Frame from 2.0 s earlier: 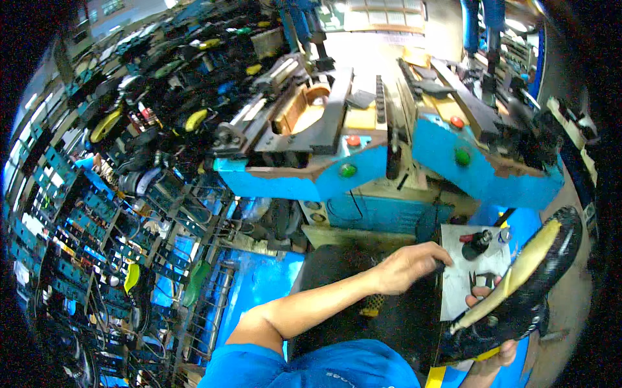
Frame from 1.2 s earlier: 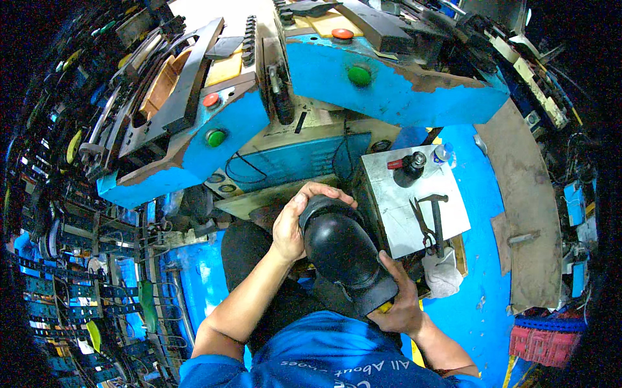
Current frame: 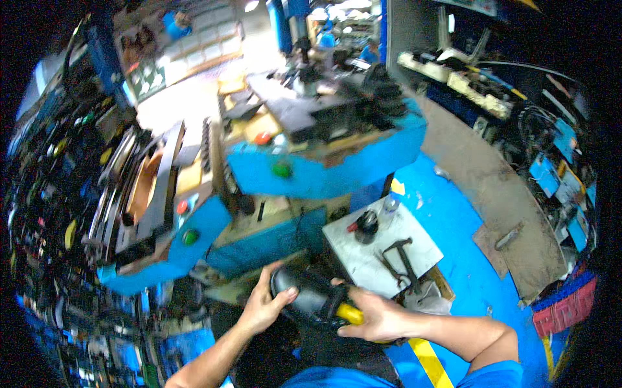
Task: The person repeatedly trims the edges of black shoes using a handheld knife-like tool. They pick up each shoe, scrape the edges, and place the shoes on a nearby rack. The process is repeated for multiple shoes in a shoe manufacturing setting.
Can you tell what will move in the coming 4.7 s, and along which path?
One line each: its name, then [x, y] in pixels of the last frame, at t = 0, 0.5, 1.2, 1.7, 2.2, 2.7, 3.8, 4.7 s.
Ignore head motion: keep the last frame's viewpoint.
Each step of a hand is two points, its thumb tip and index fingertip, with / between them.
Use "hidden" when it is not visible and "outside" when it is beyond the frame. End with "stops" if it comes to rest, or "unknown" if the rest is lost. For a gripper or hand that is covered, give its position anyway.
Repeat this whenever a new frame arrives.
black shoe on yellow last: [313, 296] [282, 315] [270, 311] [280, 328] [270, 288] [268, 280] [279, 330] [276, 311]
black and yellow sole: hidden hidden [286, 334] [305, 372] [283, 325] [273, 308] [283, 357] [266, 301]
left hand: [297, 289]/[282, 263] [269, 313]/[296, 331] [279, 339]/[260, 317] [293, 387]/[298, 379] [280, 325]/[265, 304] [269, 308]/[259, 291] [274, 375]/[239, 300] [247, 341]/[246, 306]
right hand: [340, 333]/[342, 283] [324, 338]/[303, 298] [287, 325]/[269, 296] [337, 381]/[328, 377] [286, 304]/[286, 285] [280, 304]/[280, 286] [265, 277]/[260, 303] [385, 275]/[388, 271]

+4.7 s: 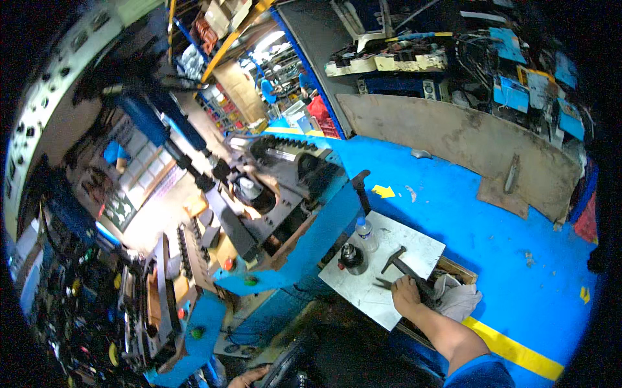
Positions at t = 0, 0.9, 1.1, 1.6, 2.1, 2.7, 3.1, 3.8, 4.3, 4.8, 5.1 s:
black shoe on yellow last: [294, 367] [288, 377] [285, 379] [283, 380] [286, 370] [289, 370] [299, 354] [265, 365] [292, 373] [296, 367] [298, 364]
black and yellow sole: [282, 361] [281, 361] [276, 365] [273, 366] [279, 353] [285, 348] [298, 330] [287, 349] [279, 362] [287, 352] [288, 348]
metal scissors: [391, 286] [288, 378] [287, 377] [281, 374] [304, 361] [291, 365] [331, 357] [338, 338] [303, 369] [295, 368] [292, 381]
left hand: outside/[268, 369] outside/[263, 373] outside/[259, 373] [287, 387]/[242, 367] [280, 380]/[263, 364] [295, 368]/[263, 348] [309, 358]/[283, 333] [259, 382]/[222, 361] outside/[259, 378] [300, 382]/[262, 357] [293, 380]/[275, 359]
right hand: [395, 291]/[397, 285] [313, 379]/[297, 368] [314, 376]/[296, 366] [303, 369]/[291, 363] [325, 362]/[315, 352] [307, 368]/[306, 362] [343, 361]/[341, 349] [353, 344]/[345, 331] [323, 369]/[317, 359] [307, 371]/[309, 365] [306, 380]/[304, 371]

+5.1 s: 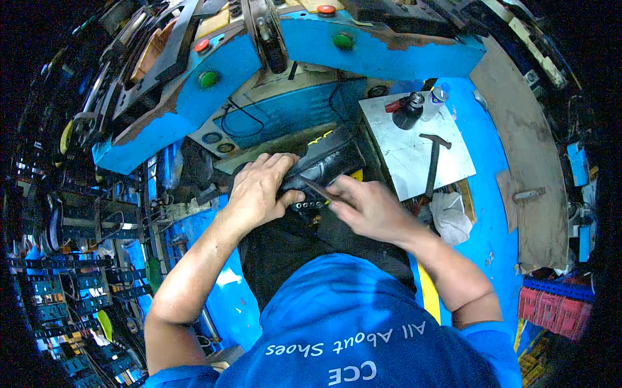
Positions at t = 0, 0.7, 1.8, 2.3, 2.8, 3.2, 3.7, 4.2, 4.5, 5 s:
black shoe on yellow last: [316, 178] [318, 173] [335, 166] [330, 167] [330, 167] [327, 175] [279, 185] [216, 133] [122, 59] [114, 38]
black and yellow sole: [316, 150] [319, 146] [332, 140] [327, 142] [330, 143] [318, 154] [273, 176] [169, 104] hidden hidden
metal scissors: [326, 194] [353, 167] [382, 167] [365, 152] [363, 157] [411, 157] [417, 165] stops
left hand: [296, 197]/[291, 157] [322, 189]/[302, 158] [338, 186]/[308, 115] [341, 180]/[320, 132] [342, 177]/[323, 139] [308, 205]/[286, 145] [280, 214]/[247, 180] [179, 125]/[183, 105] [149, 157]/[74, 133] [108, 38]/[86, 52]
right hand: [328, 203]/[331, 188] [365, 177]/[360, 166] [389, 184]/[394, 174] [381, 165]/[382, 154] [363, 165]/[376, 159] [407, 165]/[413, 160] [283, 208]/[268, 168] [226, 96]/[224, 95] outside/[141, 11] [215, 94]/[203, 30]

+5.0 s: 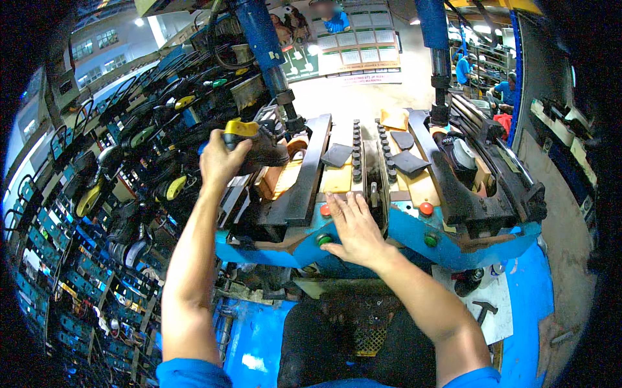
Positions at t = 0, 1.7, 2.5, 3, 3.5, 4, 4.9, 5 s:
black shoe on yellow last: [253, 147] [272, 145] stops
black shoe on grey last: [460, 158] [457, 151] [482, 204] [245, 315] [150, 333] stops
black shoe on blue last: hidden hidden hidden [146, 246] [146, 246] [146, 246] [208, 228] [232, 218]
left hand: [247, 143]/[223, 139] [251, 112]/[243, 106] [295, 128]/[285, 112] [243, 340]/[213, 299] [166, 312]/[141, 297] [140, 252]/[105, 226] [182, 297]/[172, 270] [173, 283]/[175, 264]
right hand: [324, 246]/[331, 191] [462, 156]/[477, 158] [529, 176]/[526, 177] [303, 312]/[285, 284] [355, 304]/[350, 289] [362, 320]/[362, 306] [196, 306]/[199, 251] [203, 305]/[213, 247]

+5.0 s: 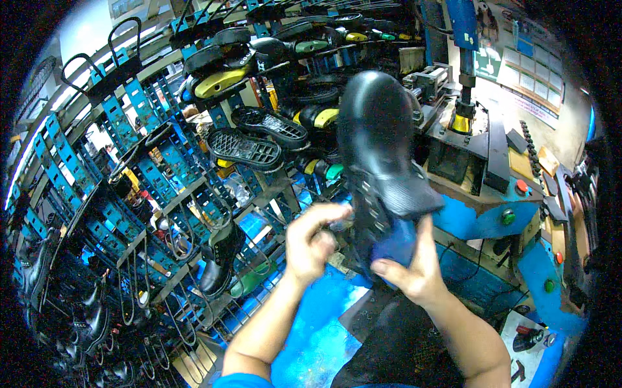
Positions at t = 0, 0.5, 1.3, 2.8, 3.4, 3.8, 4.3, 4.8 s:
black shoe on blue last: [384, 175] [428, 325] [522, 317] [460, 366] [461, 369] [462, 369] [465, 368] [469, 360]
black and yellow sole: [270, 126] [261, 122] [413, 338] [524, 319] [531, 320] [532, 321] [532, 322] [519, 336]
left hand: [333, 223]/[337, 199] [307, 132]/[296, 119] [393, 386]/[409, 362] [495, 294]/[511, 318] [501, 312]/[511, 324] [501, 315]/[511, 327] [508, 316]/[513, 324] [494, 343]/[498, 314]
right hand: [374, 267]/[399, 201] [434, 364]/[445, 334] [528, 373]/[493, 336] outside/[491, 378] outside/[490, 381] outside/[492, 379] outside/[492, 375] outside/[494, 372]

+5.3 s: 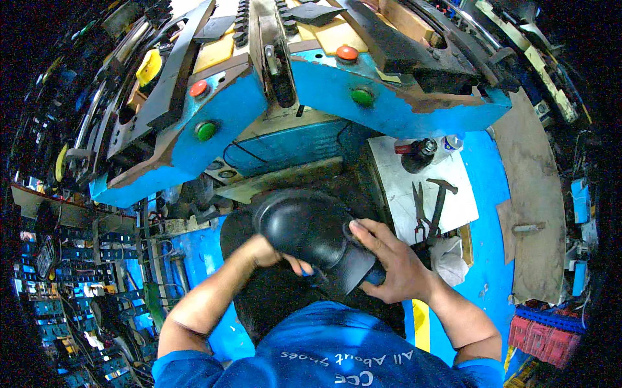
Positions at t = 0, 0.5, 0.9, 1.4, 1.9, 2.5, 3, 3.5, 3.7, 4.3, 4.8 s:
metal scissors: [420, 211] [420, 211] [420, 211] [420, 211] [420, 211] [420, 211] [420, 211] [420, 211] [420, 211] [400, 212] [316, 259]
black shoe on blue last: [316, 241] [281, 202] [304, 216] [301, 212] [297, 198] [296, 186] [300, 193] [312, 271] [289, 246] [289, 261] [293, 259]
black and yellow sole: [309, 237] [304, 259] [319, 266] [314, 266] [305, 241] [300, 221] [312, 254] [318, 313] [310, 288] [293, 232] [297, 231]
left hand: [294, 219]/[320, 229] [300, 275]/[287, 228] [299, 253]/[301, 237] [307, 264]/[295, 236] [297, 243]/[289, 211] [291, 225]/[282, 201] [298, 238]/[298, 174] [245, 279]/[304, 263] [249, 280]/[275, 242] [267, 278]/[258, 233] [288, 273]/[260, 228]
right hand: [361, 281]/[356, 216] [321, 274]/[287, 201] [334, 249]/[322, 234] [323, 261]/[322, 227] [316, 233]/[312, 203] [305, 217]/[309, 192] [320, 181]/[310, 168] [292, 244]/[285, 238] [336, 247]/[336, 213] [401, 227]/[403, 213] [342, 268]/[331, 247]

